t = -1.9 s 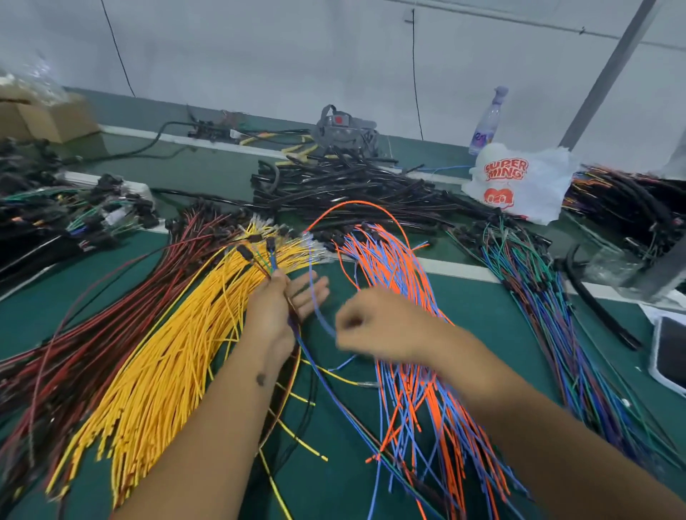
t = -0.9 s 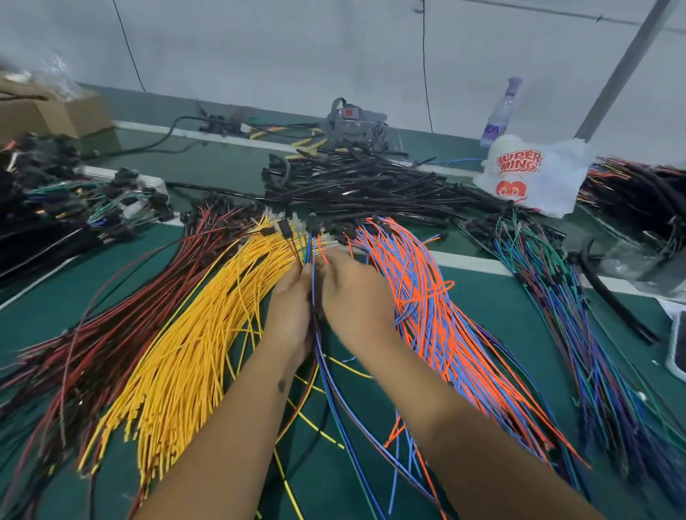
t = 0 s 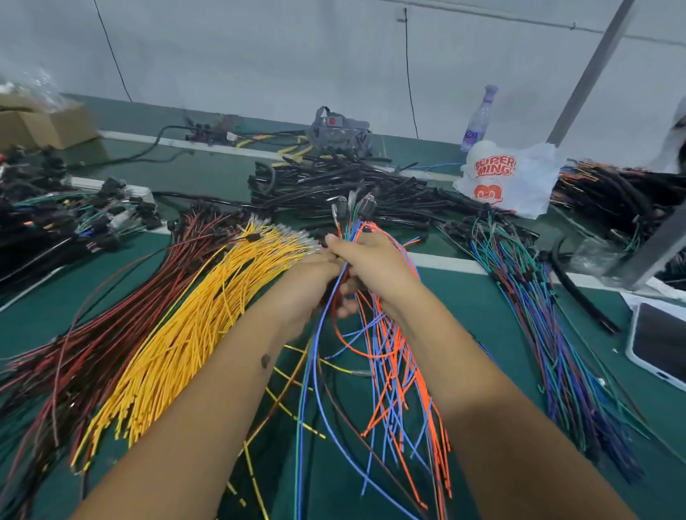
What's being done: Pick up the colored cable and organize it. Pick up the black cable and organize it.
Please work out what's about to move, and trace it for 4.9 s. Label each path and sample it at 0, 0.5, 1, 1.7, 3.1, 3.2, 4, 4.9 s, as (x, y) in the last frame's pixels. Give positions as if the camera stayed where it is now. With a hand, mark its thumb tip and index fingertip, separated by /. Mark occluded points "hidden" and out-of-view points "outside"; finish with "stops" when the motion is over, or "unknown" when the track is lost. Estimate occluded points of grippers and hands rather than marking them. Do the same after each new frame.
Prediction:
bunch of multicolored wires: (315, 343) (392, 246) (469, 260) (471, 273) (456, 302) (458, 304) (461, 303) (465, 303)
black cable sleeve tube: hidden hidden hidden hidden (236, 267) (239, 270) (255, 271) (213, 297)
left hand: (348, 261)/(354, 274) (320, 268)/(309, 291) (342, 278)/(329, 295) (341, 266)/(356, 234) (316, 257)/(313, 252) (316, 261)/(314, 256) (329, 262)/(336, 264) (325, 265)/(325, 260)
right hand: (326, 237)/(332, 263) (512, 190)/(499, 207) (393, 230)/(378, 263) (345, 270)/(346, 280) (350, 270)/(352, 274) (353, 269)/(354, 275) (362, 267)/(361, 273) (360, 264)/(360, 271)

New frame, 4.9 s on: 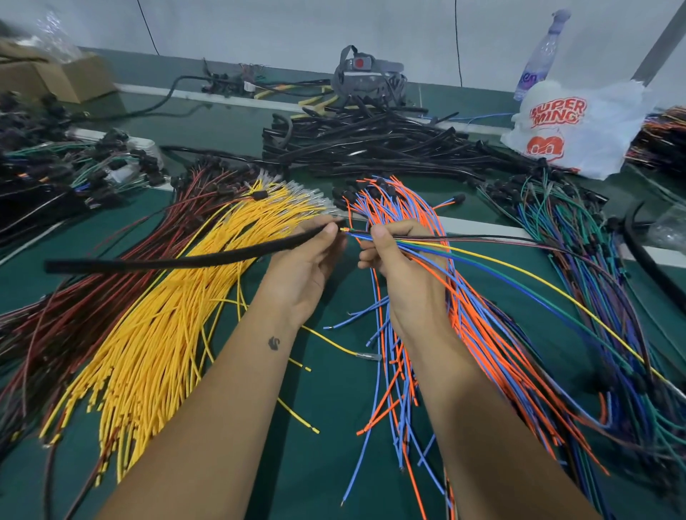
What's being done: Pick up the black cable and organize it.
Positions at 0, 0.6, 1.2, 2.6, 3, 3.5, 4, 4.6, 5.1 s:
bunch of multicolored wires: (506, 279) (506, 277) (510, 290) (492, 274) (470, 265) (443, 255) (418, 246) (409, 213) (351, 241)
black cable sleeve tube: (202, 261) (261, 220) (236, 219) (254, 225) (222, 233) (235, 235) (296, 242) (251, 270) (181, 265)
left hand: (333, 228)/(333, 221) (336, 224)/(345, 226) (340, 227)/(345, 223) (358, 241)/(364, 236) (342, 229)/(351, 227) (370, 234)/(383, 235) (391, 227)/(375, 271) (380, 215)/(360, 227) (325, 249)/(302, 259)
right hand: (374, 226)/(373, 234) (381, 229)/(380, 234) (377, 232)/(376, 236) (414, 211)/(373, 227) unknown

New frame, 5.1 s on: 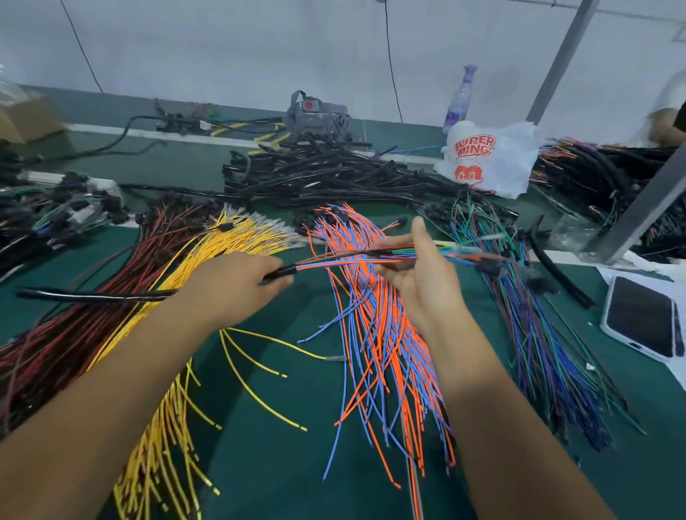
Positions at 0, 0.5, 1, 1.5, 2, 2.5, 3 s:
bunch of multicolored wires: (313, 263) (330, 262) (328, 279) (322, 273) (317, 281) (305, 272) (312, 278)
black cable sleeve tube: (161, 295) (203, 297) (213, 311) (210, 307) (200, 316) (190, 301) (199, 283)
left hand: (291, 271)/(271, 282) (332, 271)/(305, 274) (336, 290)/(318, 287) (328, 282)/(310, 288) (332, 283)/(316, 287) (313, 276)/(300, 286) (328, 277)/(318, 273)
right hand: (409, 220)/(380, 245) (364, 219)/(338, 256) (357, 217)/(341, 265) (336, 262)/(339, 261) (386, 228)/(359, 258) (359, 254)/(357, 255) (368, 233)/(359, 248)

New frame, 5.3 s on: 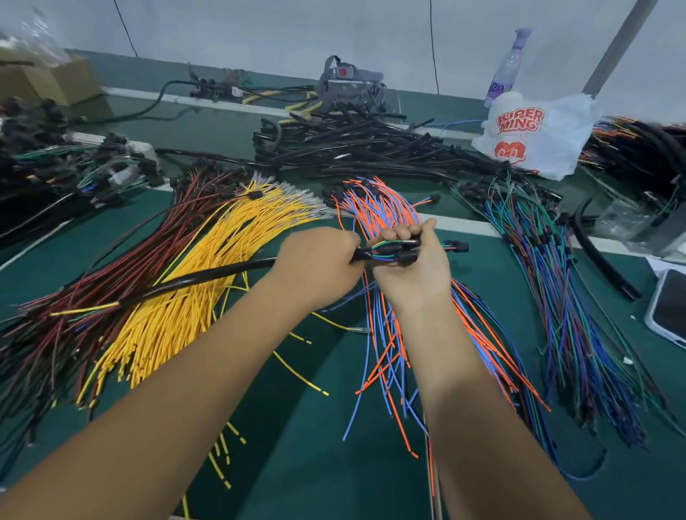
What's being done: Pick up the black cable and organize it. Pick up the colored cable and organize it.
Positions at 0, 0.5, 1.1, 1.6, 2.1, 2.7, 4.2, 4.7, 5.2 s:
bunch of multicolored wires: (279, 262) (171, 168) hidden hidden hidden hidden hidden hidden hidden
black cable sleeve tube: (244, 266) (95, 203) hidden hidden hidden hidden hidden hidden hidden
bunch of multicolored wires: hidden hidden hidden (187, 284) (381, 289) (358, 321) (326, 314) (325, 310) (325, 299)
left hand: (361, 251)/(347, 257) (218, 154)/(221, 175) (143, 221)/(130, 226) (291, 224)/(287, 248) (299, 279)/(293, 281) (301, 225)/(317, 222) (292, 222)/(303, 236) (292, 220)/(303, 234) (295, 223)/(311, 217)
right hand: (421, 218)/(412, 235) (340, 176)/(297, 176) (262, 213)/(237, 228) (315, 191)/(297, 197) (407, 210)/(397, 210) (369, 235)/(355, 247) (402, 223)/(403, 229) (342, 232)/(347, 227) (316, 223)/(310, 226)

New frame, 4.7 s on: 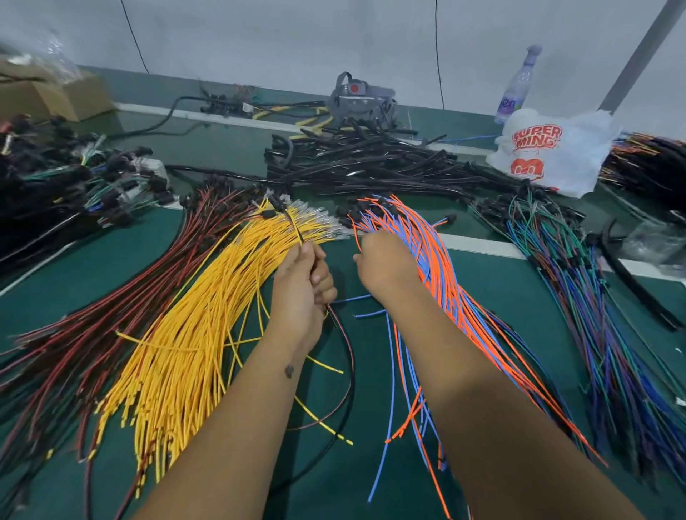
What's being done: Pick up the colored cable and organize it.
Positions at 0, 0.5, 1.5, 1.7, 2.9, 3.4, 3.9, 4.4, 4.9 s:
bunch of multicolored wires: (345, 341) (345, 327) (335, 320) (340, 313) (342, 288) (342, 259) (346, 322) (400, 346) (400, 340)
left hand: (310, 243)/(322, 258) (313, 246)/(330, 240) (322, 244)/(342, 243) (334, 246)/(357, 258) (300, 184)/(308, 196) (281, 123)/(276, 131) (365, 211)/(371, 218) (403, 248)/(409, 271) (398, 249)/(406, 274)
right hand: (360, 253)/(365, 248) (334, 246)/(329, 249) (328, 219)/(325, 234) (336, 214)/(331, 229) (317, 266)/(316, 275) (299, 248)/(284, 234) (430, 272)/(419, 289) (563, 299)/(573, 282) (528, 280)/(533, 289)

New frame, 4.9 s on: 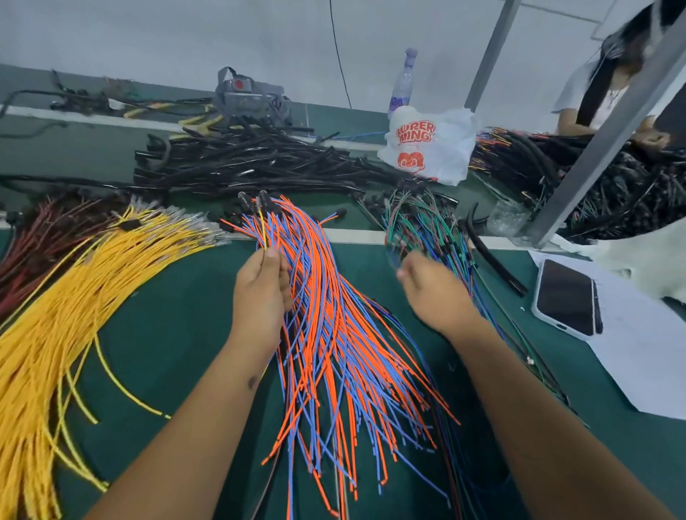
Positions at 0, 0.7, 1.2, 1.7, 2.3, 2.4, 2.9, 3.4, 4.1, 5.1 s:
bunch of multicolored wires: (281, 343) (278, 342) (281, 347) (281, 351) (283, 351) (282, 351) (232, 331) (187, 335) (335, 273) (353, 280)
left hand: (271, 250)/(280, 274) (273, 249)/(280, 275) (269, 250)/(279, 271) (270, 249)/(285, 261) (255, 251)/(276, 242) (259, 251)/(279, 241) (236, 209)/(256, 209) (205, 194)/(241, 206) (223, 296)/(214, 299) (220, 291)/(207, 291)
right hand: (403, 265)/(409, 272) (449, 200)/(442, 208) (365, 254)/(381, 277) (314, 247)/(300, 259) (289, 260)/(295, 279) (285, 257)/(285, 266) (230, 274)/(249, 302) (182, 286)/(184, 313) (263, 254)/(265, 275) (230, 278)/(227, 283)

